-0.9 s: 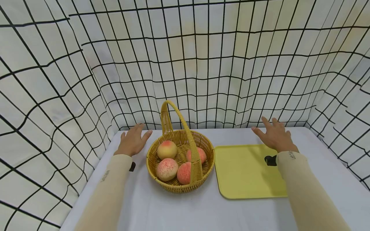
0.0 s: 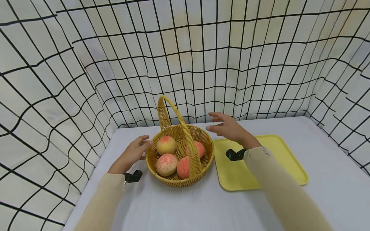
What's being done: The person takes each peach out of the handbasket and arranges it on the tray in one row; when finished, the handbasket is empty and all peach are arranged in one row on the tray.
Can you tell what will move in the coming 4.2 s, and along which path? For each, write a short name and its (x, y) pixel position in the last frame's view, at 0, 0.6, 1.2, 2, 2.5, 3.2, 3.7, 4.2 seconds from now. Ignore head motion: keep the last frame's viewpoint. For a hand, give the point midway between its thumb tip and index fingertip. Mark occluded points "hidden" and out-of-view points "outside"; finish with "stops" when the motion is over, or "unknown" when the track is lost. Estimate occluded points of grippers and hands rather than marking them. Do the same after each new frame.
pink peach: (196, 150) (196, 150) (195, 151) (194, 140) (209, 129) (224, 138) (224, 149) (224, 152)
left hand: (145, 138) (147, 147) (146, 150) stops
right hand: (200, 121) (178, 135) (183, 152) (181, 139) (197, 126) (214, 134) (214, 144) (213, 147)

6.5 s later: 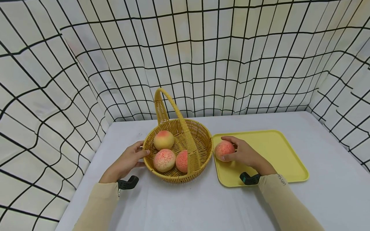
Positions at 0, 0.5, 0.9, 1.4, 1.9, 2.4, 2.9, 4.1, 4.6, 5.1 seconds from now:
pink and cream peach: (185, 161) (185, 161) (185, 161) (185, 161) (185, 161) (185, 161) (185, 162) (189, 153) (201, 143) (215, 138)
right hand: (214, 147) (215, 143) (212, 130) (189, 127) (175, 145) (172, 152) (172, 156) (179, 151) (190, 139) (206, 134)

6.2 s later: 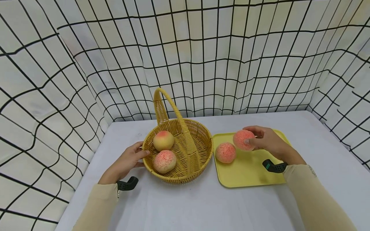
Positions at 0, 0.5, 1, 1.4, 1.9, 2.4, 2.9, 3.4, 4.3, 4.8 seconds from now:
pink and cream peach: (245, 141) (245, 145) (244, 147) stops
right hand: (235, 135) (237, 140) (236, 142) stops

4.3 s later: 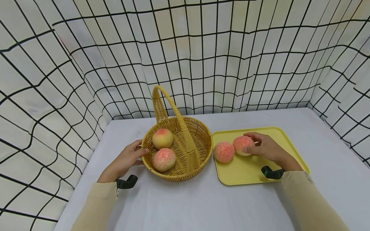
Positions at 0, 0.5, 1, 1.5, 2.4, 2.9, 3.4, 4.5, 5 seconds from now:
right hand: (236, 142) (236, 141) (236, 143) (236, 142) (236, 142) (236, 140) (219, 125) (159, 142) (156, 152)

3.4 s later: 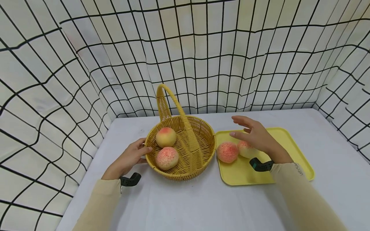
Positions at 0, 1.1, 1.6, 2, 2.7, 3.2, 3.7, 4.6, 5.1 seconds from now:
pale speckled peach: (167, 158) (167, 158) (167, 158) (167, 161) (169, 161) (176, 165) (174, 165) (176, 160) (183, 151)
right hand: (223, 125) (162, 140) (159, 150) (159, 157) (160, 160) (166, 152) (164, 164) (167, 156) (173, 146)

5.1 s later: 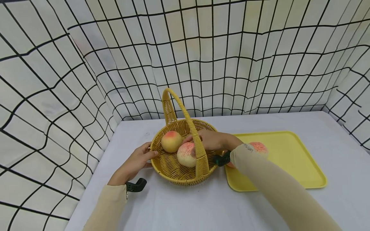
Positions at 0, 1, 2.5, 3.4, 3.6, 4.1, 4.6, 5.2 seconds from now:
pale speckled peach: (189, 155) (217, 139) (276, 138) (277, 147) stops
right hand: (179, 150) (210, 134) (269, 133) (268, 141) stops

